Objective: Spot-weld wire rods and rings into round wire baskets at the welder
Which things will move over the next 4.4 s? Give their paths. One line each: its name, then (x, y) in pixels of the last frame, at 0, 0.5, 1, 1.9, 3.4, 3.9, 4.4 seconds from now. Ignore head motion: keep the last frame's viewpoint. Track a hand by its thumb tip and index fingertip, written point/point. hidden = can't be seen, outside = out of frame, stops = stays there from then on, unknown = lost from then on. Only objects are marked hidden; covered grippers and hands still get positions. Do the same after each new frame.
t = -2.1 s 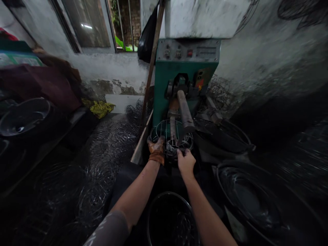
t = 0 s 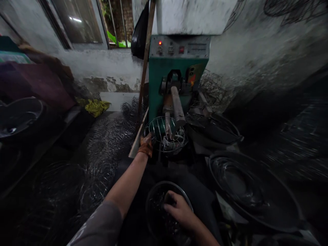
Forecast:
small bent wire piece: (166, 198) (174, 153) (173, 150) (173, 147) hidden hidden hidden
right hand: (165, 206)/(163, 204) (174, 151)/(175, 153) (171, 151)/(171, 152) (170, 147)/(171, 150) (167, 182)/(163, 179) (164, 209)/(160, 208) (165, 188)/(163, 190)

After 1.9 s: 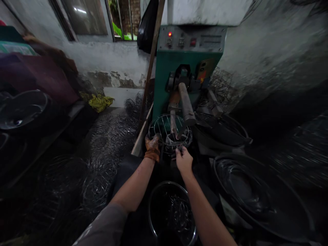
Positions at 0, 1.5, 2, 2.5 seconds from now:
right hand: (175, 147)/(175, 150) (170, 183)/(166, 180) (166, 210)/(162, 208) (168, 189)/(167, 191)

